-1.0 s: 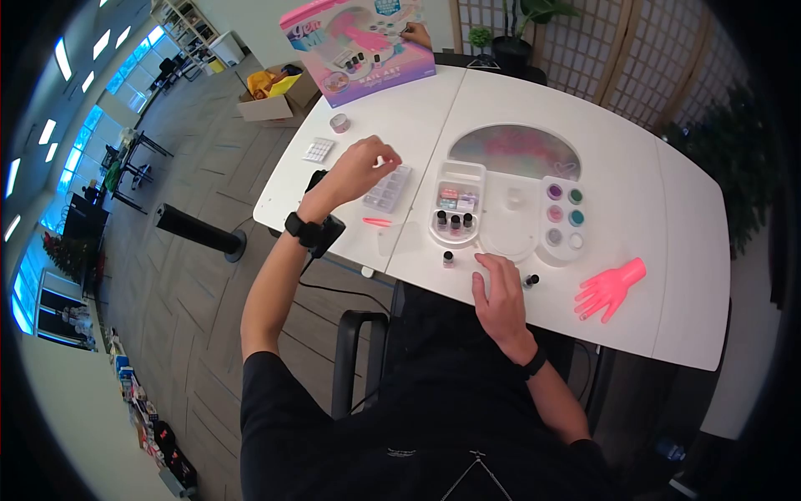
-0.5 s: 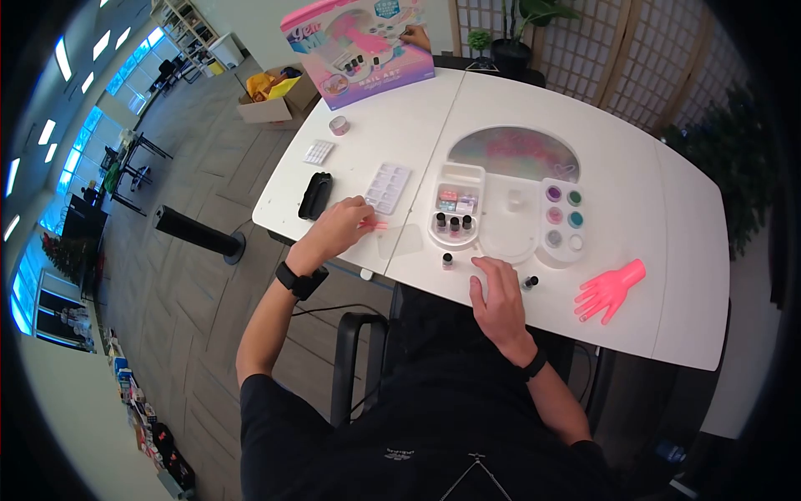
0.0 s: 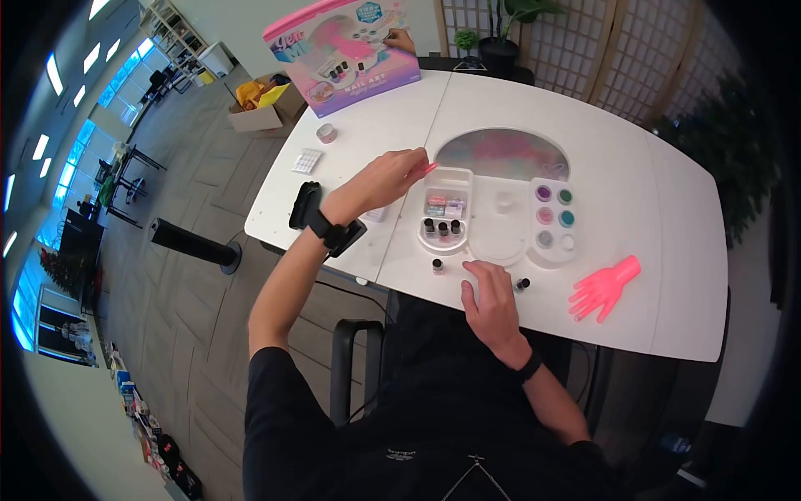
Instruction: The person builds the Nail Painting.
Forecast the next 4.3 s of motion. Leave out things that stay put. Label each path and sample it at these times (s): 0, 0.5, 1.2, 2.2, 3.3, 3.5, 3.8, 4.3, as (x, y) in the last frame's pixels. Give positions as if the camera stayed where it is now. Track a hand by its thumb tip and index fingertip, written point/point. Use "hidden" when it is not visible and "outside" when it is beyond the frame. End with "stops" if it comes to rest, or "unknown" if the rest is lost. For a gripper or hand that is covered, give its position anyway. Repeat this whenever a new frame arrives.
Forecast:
pink tweezers: (429, 168) (441, 175) (452, 182) (448, 182) hidden hidden hidden hidden
clear compartment box of artificial nails: (374, 213) (374, 213) (374, 213) (378, 195) (444, 160) (450, 163) (449, 165) (445, 159)
left hand: (421, 175)/(420, 170) (439, 176)/(433, 171) (446, 184)/(428, 168) (383, 204)/(364, 172) (430, 162)/(426, 152) (434, 165)/(429, 153) (433, 166)/(423, 147) (401, 204)/(391, 167)

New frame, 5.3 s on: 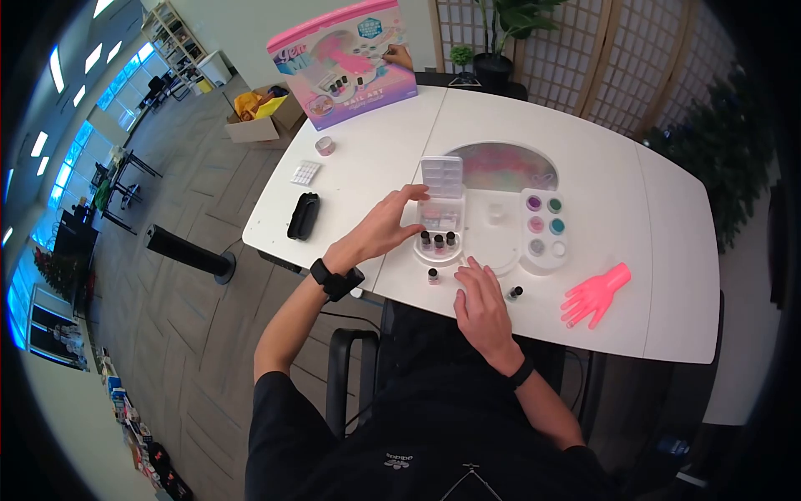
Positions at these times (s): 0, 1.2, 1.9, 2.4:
pink plastic practice hand: (597, 294) (598, 287) (510, 211) (496, 219)
left hand: (422, 229)/(427, 189) (394, 218)/(408, 182) (502, 194)/(496, 192) (490, 200)/(483, 206)
right hand: (462, 293)/(459, 276) (614, 273)/(616, 267) (513, 185)/(511, 174) (504, 200)/(510, 191)

